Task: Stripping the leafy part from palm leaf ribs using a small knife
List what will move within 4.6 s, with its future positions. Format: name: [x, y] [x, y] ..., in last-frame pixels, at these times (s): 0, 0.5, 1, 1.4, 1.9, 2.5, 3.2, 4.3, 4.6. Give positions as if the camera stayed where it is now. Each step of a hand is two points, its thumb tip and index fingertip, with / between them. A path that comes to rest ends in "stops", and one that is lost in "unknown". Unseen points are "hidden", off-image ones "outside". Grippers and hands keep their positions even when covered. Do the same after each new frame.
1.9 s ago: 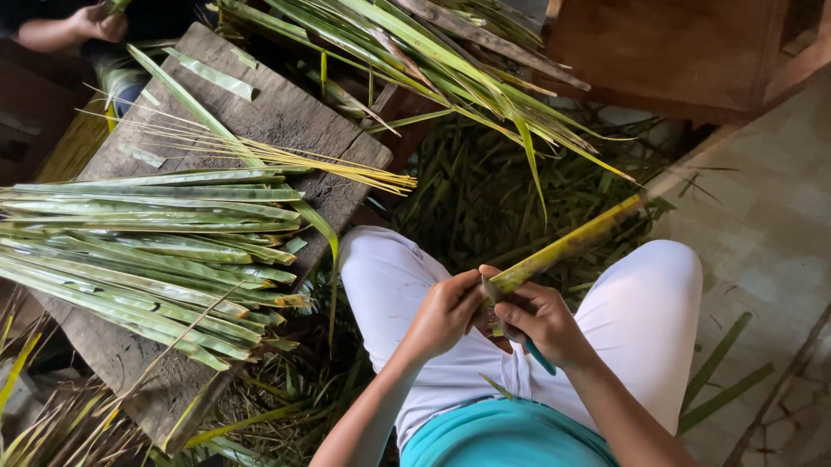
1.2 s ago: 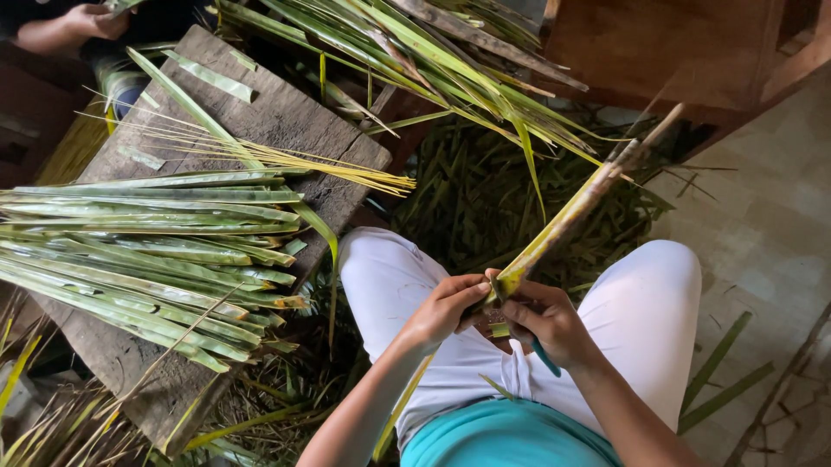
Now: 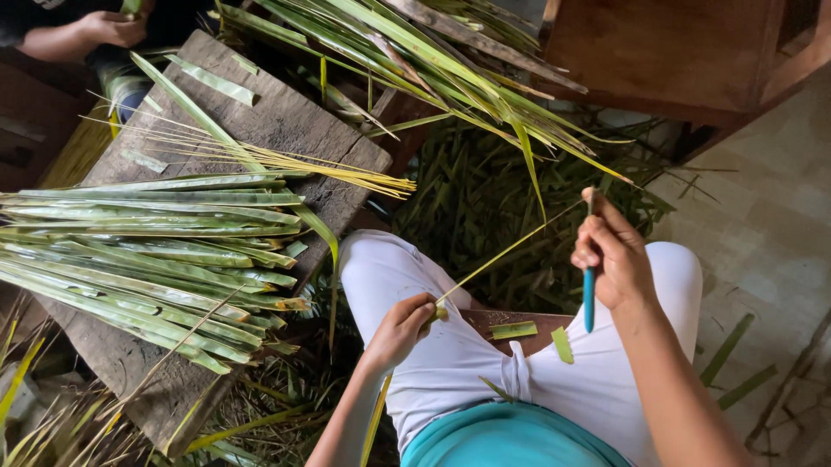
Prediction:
small knife with teal handle: [590, 263] [522, 341] [556, 308] [523, 344] [563, 303] [557, 319] [537, 352] [550, 343] [556, 327]
palm leaflet with thin yellow rib: [445, 297] [487, 276] [484, 297] [479, 284] [481, 302] [485, 308] [491, 295] [477, 310] [477, 317]
left hand: [432, 305]/[443, 318] [483, 287]/[490, 276] [476, 308]/[487, 289] [477, 294]/[471, 311] [472, 313]/[466, 341] [478, 316]/[480, 334] [481, 311]/[490, 297] [469, 323]/[480, 314] [470, 329]/[480, 321]
right hand: [589, 221]/[590, 189] [498, 303]/[493, 265] [542, 266]/[531, 235] [496, 314]/[486, 276] [552, 258]/[538, 228] [538, 279]/[527, 245] [510, 316]/[497, 282] [523, 305]/[511, 267] [535, 287]/[524, 251]

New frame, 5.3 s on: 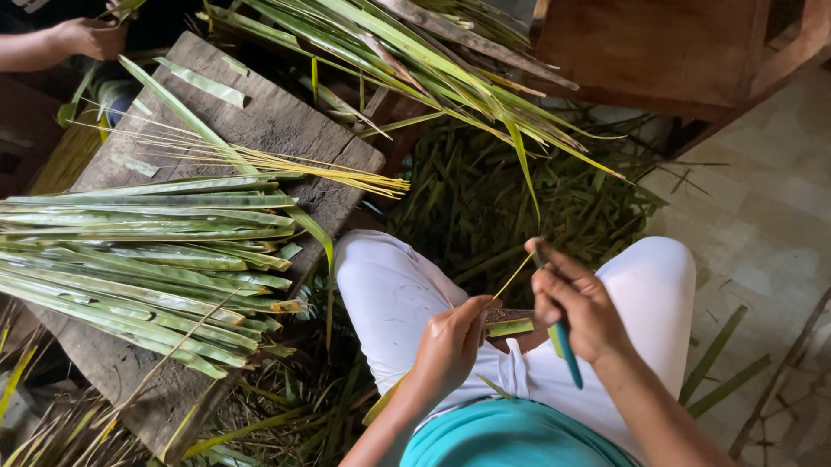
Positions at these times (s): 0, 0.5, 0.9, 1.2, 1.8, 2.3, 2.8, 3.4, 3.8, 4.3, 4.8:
small knife with teal handle: [557, 319] [557, 322] [572, 305] [576, 307] [553, 331] [558, 335] [597, 303] [607, 297] [542, 339] [545, 337] [601, 289]
palm leaflet with thin yellow rib: [492, 301] [485, 302] [483, 305] [472, 302] [493, 295] [492, 297] [473, 307] [482, 313] [496, 302] [488, 300] [477, 313]
left hand: [483, 312]/[500, 305] [475, 312]/[493, 309] [470, 320]/[484, 312] [464, 311]/[484, 312] [487, 300]/[493, 294] [486, 303]/[500, 308] [472, 310]/[483, 315] [482, 316]/[488, 333] [501, 304]/[510, 318] [482, 315]/[484, 321] [456, 328]/[466, 311]
right hand: [544, 279]/[534, 243] [539, 284]/[527, 245] [551, 268]/[545, 233] [558, 270]/[547, 253] [533, 299]/[523, 261] [532, 308]/[521, 266] [589, 264]/[584, 226] [604, 259]/[600, 220] [524, 307]/[510, 273] [521, 309]/[510, 274] [589, 249]/[580, 217]

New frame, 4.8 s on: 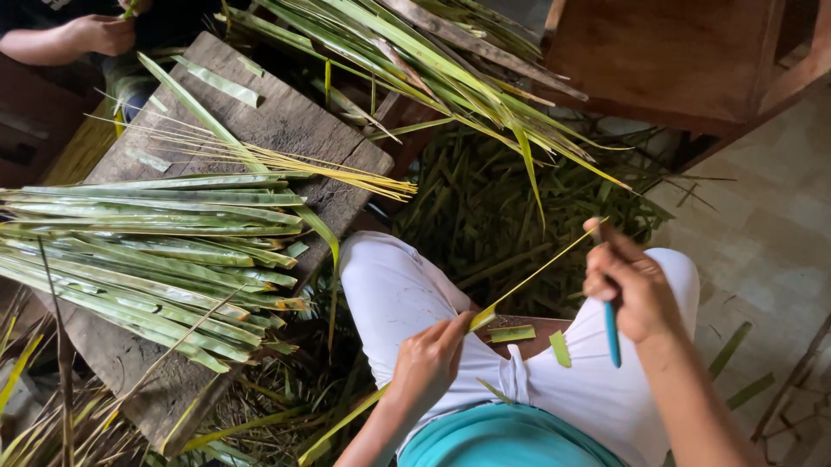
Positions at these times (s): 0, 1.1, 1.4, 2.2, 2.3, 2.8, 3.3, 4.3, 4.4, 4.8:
small knife with teal handle: [608, 297] [611, 295] [578, 335] [528, 361] [524, 355] [529, 351] [538, 350] [538, 340] [538, 335] [537, 329]
palm leaflet with thin yellow rib: [483, 317] [463, 313] [472, 302] [507, 287] [509, 286] [511, 295] [511, 291] [497, 284] [496, 285] [482, 290]
left hand: [461, 330]/[472, 314] [441, 330]/[445, 299] [455, 318]/[463, 296] [488, 309]/[484, 316] [492, 307]/[485, 318] [490, 299]/[481, 321] [498, 308]/[495, 311] [483, 311]/[485, 294] [485, 311]/[485, 293] [472, 312]/[476, 291]
right hand: [597, 257]/[589, 225] [602, 252]/[594, 217] [558, 293]/[553, 303] [504, 325]/[486, 287] [505, 320]/[489, 285] [504, 325]/[492, 316] [514, 318]/[500, 287] [513, 310]/[504, 268] [511, 304]/[502, 262] [509, 307]/[496, 256]

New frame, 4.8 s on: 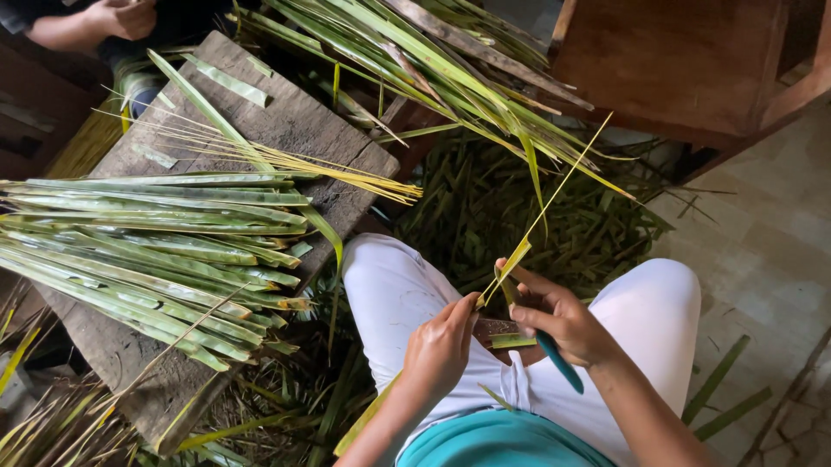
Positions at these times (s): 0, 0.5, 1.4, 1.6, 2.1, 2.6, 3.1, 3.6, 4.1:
small knife with teal handle: [540, 336] [538, 324] [535, 343] [562, 316] [535, 352] [572, 320] [565, 321] [544, 342] [536, 356]
left hand: [475, 317]/[479, 297] [476, 317]/[476, 290] [477, 305]/[476, 274] [474, 317]/[472, 285] [483, 306]/[485, 309] [472, 313]/[474, 313] [462, 325]/[477, 301] [465, 324]/[479, 300] [481, 309]/[476, 325]
right hand: [512, 314]/[500, 263] [515, 294]/[503, 252] [510, 304]/[499, 267] [544, 274]/[534, 239] [507, 320]/[496, 280] [549, 281]/[539, 243] [544, 281]/[535, 245] [519, 305]/[506, 269] [506, 326]/[494, 287]

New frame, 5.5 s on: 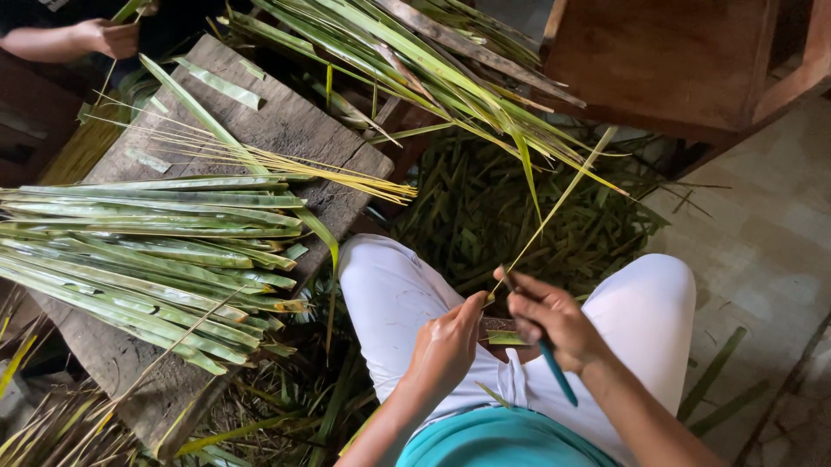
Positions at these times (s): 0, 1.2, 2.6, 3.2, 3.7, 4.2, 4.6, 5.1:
small knife with teal handle: [541, 342] [530, 354] [541, 344] [548, 329] [523, 357] [523, 352] [531, 352] [528, 348]
palm leaflet with thin yellow rib: [491, 294] [488, 293] [481, 299] [497, 288] [509, 286] [516, 280] [523, 283] [518, 274]
left hand: [478, 317]/[486, 298] [474, 316]/[483, 292] [470, 315]/[486, 304] [477, 313]/[487, 303] [494, 317]/[488, 316] [484, 301]/[477, 325] [484, 308]/[481, 330] [485, 300]/[476, 322]
right hand: [516, 305]/[500, 274] [499, 318]/[485, 283] [512, 303]/[494, 273] [532, 290]/[514, 253] [500, 324]/[482, 289] [494, 328]/[479, 294] [505, 334]/[486, 300] [501, 319]/[492, 282]

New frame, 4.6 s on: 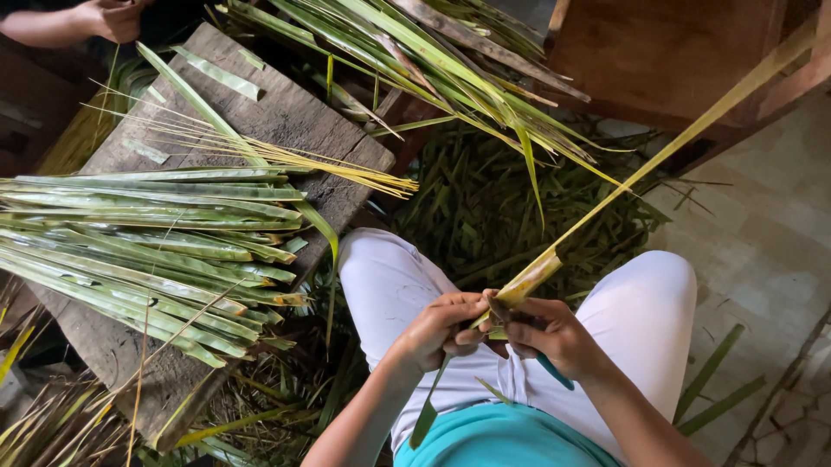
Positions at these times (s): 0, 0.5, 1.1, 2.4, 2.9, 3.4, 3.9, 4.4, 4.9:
small knife with teal handle: [532, 348] [529, 344] [578, 288] [542, 337] [537, 343] [531, 350] [561, 323] [546, 350] [550, 342]
palm leaflet with thin yellow rib: [526, 279] [521, 269] [480, 278] [505, 274] [502, 277] [501, 280] [499, 295] [510, 286] [503, 286]
left hand: [486, 303]/[483, 326] [487, 295]/[477, 318] [466, 295]/[470, 316] [484, 296]/[495, 306] [482, 301]/[486, 304] [485, 299]/[493, 302] [484, 317]/[481, 341] [494, 315]/[501, 318] [486, 317]/[494, 316]
right hand: [507, 330]/[488, 295] [503, 314]/[493, 277] [564, 252]/[564, 207] [511, 305]/[495, 274] [506, 309]/[492, 277] [501, 318]/[487, 279] [540, 278]/[524, 251] [516, 311]/[503, 280] [519, 305]/[507, 266]

